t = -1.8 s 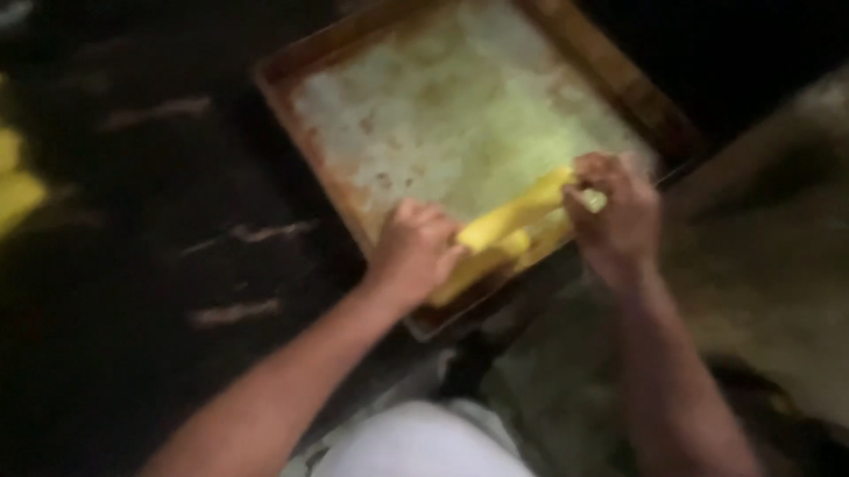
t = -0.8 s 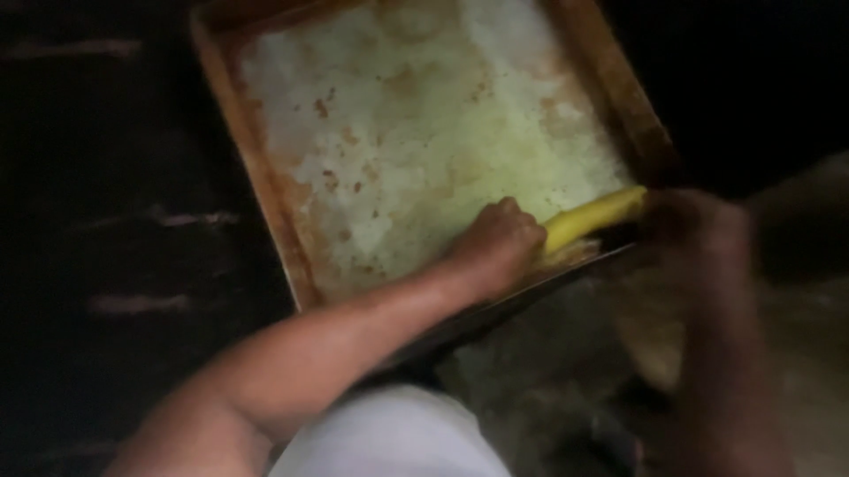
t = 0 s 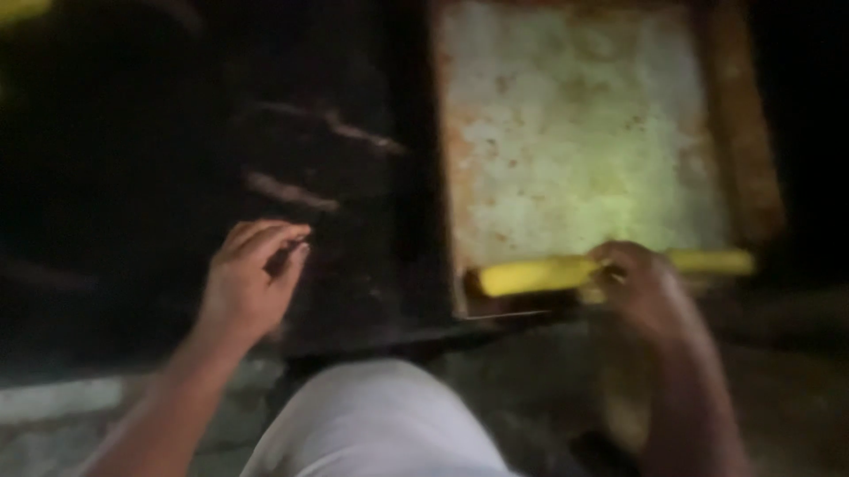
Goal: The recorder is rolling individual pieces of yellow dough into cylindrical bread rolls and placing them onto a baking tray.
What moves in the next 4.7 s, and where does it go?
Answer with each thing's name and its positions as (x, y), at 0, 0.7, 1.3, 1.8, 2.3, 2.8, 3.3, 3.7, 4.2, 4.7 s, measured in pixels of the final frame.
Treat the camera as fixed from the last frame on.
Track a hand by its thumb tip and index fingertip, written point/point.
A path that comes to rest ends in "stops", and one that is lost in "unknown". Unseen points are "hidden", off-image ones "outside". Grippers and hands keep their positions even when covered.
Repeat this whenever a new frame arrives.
yellow dough piece: hidden hidden outside outside (269, 223) (37, 229) (180, 230) (203, 218) (230, 233) (157, 191)
left hand: (301, 251)/(301, 234) outside outside outside outside outside (147, 199)/(159, 167) (184, 258)/(189, 205) (185, 237)/(197, 200) (147, 247)/(142, 196)
right hand: (591, 280)/(588, 259) (77, 188)/(72, 158) outside outside (263, 186)/(292, 173) (90, 169)/(81, 100) (194, 192)/(190, 168) (219, 258)/(200, 210) (235, 250)/(221, 207) (190, 234)/(180, 186)

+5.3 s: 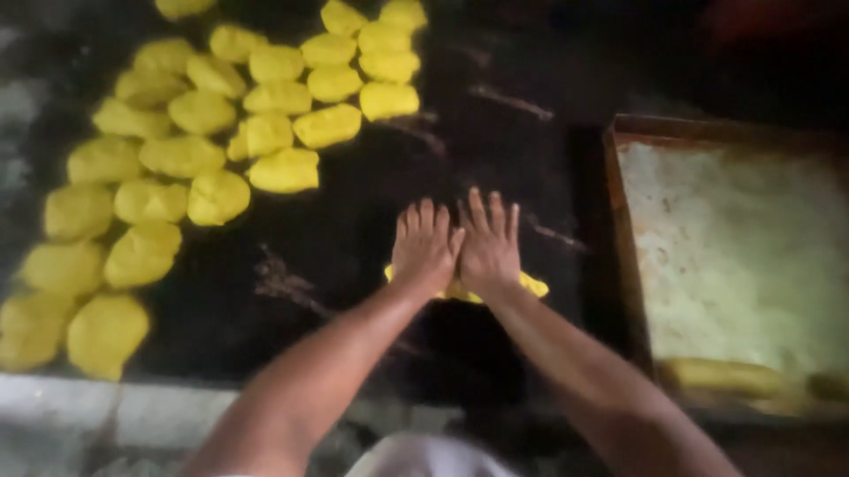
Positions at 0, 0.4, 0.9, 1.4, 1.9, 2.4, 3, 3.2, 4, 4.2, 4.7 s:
yellow dough piece: (464, 285) (456, 303) (475, 261) (448, 291) (463, 321) (465, 327) (472, 293) (464, 302) (465, 316) (465, 335) (459, 283)
left hand: (458, 236)/(436, 209) (415, 245)/(417, 247) (404, 268)/(407, 251) (441, 301)/(445, 285) (443, 273)/(441, 244) (471, 364)/(469, 329) (484, 365)/(471, 300) (486, 318)/(474, 281) (454, 375)/(444, 321) (458, 404)/(450, 354) (473, 242)/(452, 236)
right hand: (457, 251)/(464, 202) (485, 252)/(482, 247) (529, 264)/(539, 250) (465, 295)/(459, 269) (463, 267)/(457, 241) (478, 364)/(479, 338) (466, 364)/(474, 308) (468, 333)/(474, 300) (473, 372)/(479, 322) (486, 391)/(489, 341) (466, 253)/(467, 236)

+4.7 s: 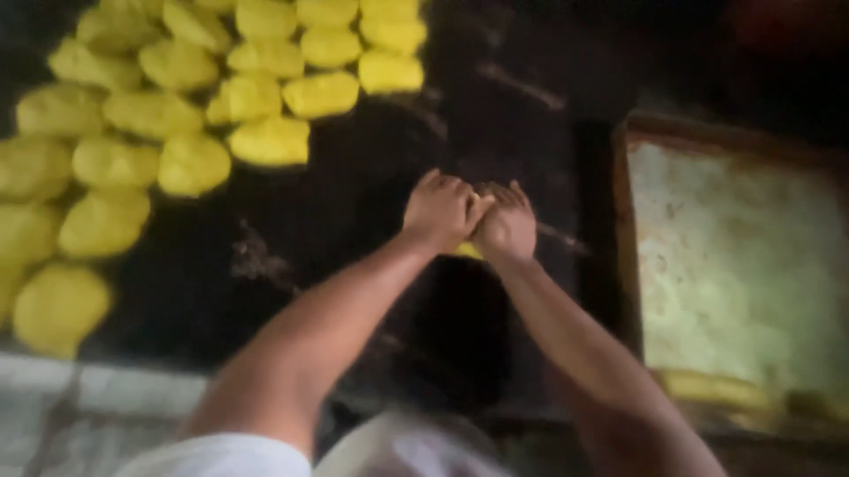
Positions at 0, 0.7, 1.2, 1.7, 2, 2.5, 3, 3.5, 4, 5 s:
yellow dough piece: (466, 246) (463, 211) (458, 235) (443, 296) (455, 285) (444, 259) (451, 245) (463, 259) (663, 311) (703, 321)
left hand: (485, 205)/(462, 197) (485, 201)/(466, 194) (422, 247)/(428, 205) (424, 324)/(418, 273) (461, 266)/(456, 230) (452, 270)/(435, 234) (410, 187)/(425, 170) (417, 260)/(437, 236) (595, 304)/(620, 288) (634, 301)/(647, 302)
right hand: (476, 216)/(478, 199) (481, 225)/(477, 190) (498, 262)/(499, 217) (469, 329)/(473, 276) (460, 285)/(456, 252) (461, 284)/(453, 241) (513, 181)/(492, 182) (501, 266)/(511, 252) (705, 316)/(724, 307) (755, 336)/(753, 328)

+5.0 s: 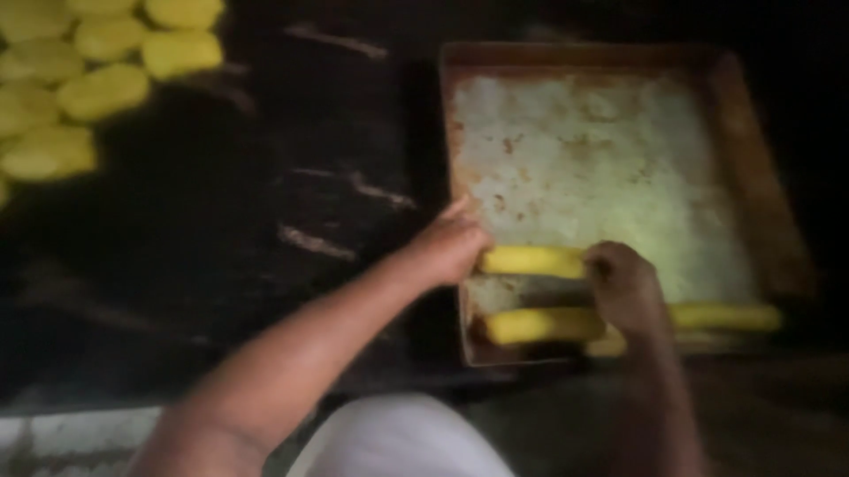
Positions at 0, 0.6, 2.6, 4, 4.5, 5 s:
yellow dough piece: (535, 261) (492, 251) stops
yellow dough piece: hidden hidden hidden (89, 318) (153, 232) (120, 294)
left hand: (468, 256)/(482, 254) (65, 374)/(53, 364) outside (199, 371)/(198, 339) (190, 208)/(170, 180) (183, 277)/(199, 252)
right hand: (593, 263)/(590, 254) (308, 268)/(311, 260) unknown

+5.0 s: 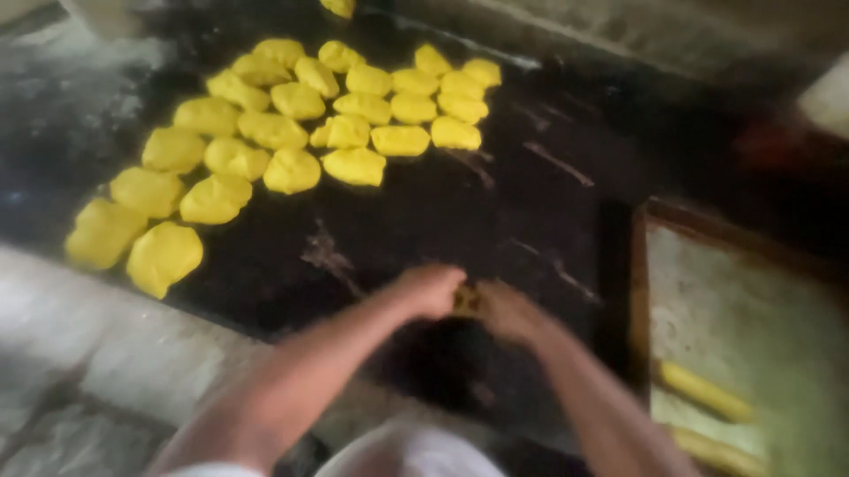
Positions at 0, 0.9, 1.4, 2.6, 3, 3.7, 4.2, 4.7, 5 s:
yellow dough piece: (466, 299) (446, 301) (440, 311) (452, 301) (453, 292) (450, 278) (446, 299) (454, 294) (447, 309)
left hand: (451, 297)/(463, 283) (457, 251)/(439, 234) (391, 305)/(394, 290) (451, 232)/(451, 229) (446, 265)/(447, 239) (447, 331)/(445, 285) (457, 261)/(453, 252) (457, 243)/(454, 242) (424, 348)/(428, 298)
right hand: (486, 313)/(481, 288) (454, 264)/(459, 262) (482, 311)/(490, 306) (460, 254)/(467, 234) (467, 255)/(468, 247) (442, 342)/(454, 292) (456, 284)/(460, 261) (464, 252)/(468, 238) (444, 352)/(462, 307)

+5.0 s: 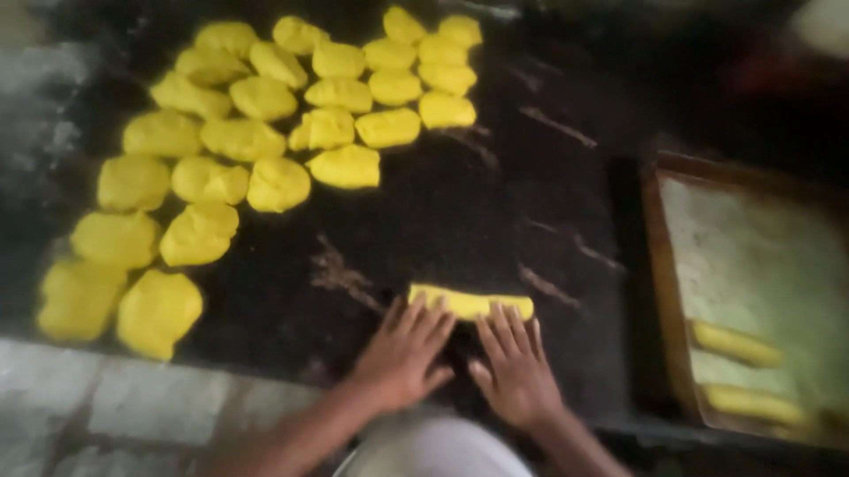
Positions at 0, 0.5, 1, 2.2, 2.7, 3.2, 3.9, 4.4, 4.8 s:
yellow dough piece: (471, 305) (469, 249) (452, 270) (473, 247) (491, 253) (729, 293) (722, 281) (730, 285) (751, 292)
left hand: (456, 351)/(451, 298) (483, 220)/(467, 211) (479, 264)/(463, 226) (414, 218)/(426, 204) (448, 250)/(463, 234) (652, 277)/(660, 261) (656, 263)/(666, 259) (658, 279)/(676, 261) (671, 302)/(687, 265)
right hand: (475, 348)/(486, 299) (476, 221)/(481, 202) (477, 282)/(471, 245) (550, 221)/(540, 216) (522, 260)/(536, 251) (761, 306)/(794, 307) (744, 309)/(740, 271) (755, 307)/(744, 275) (783, 357)/(777, 332)

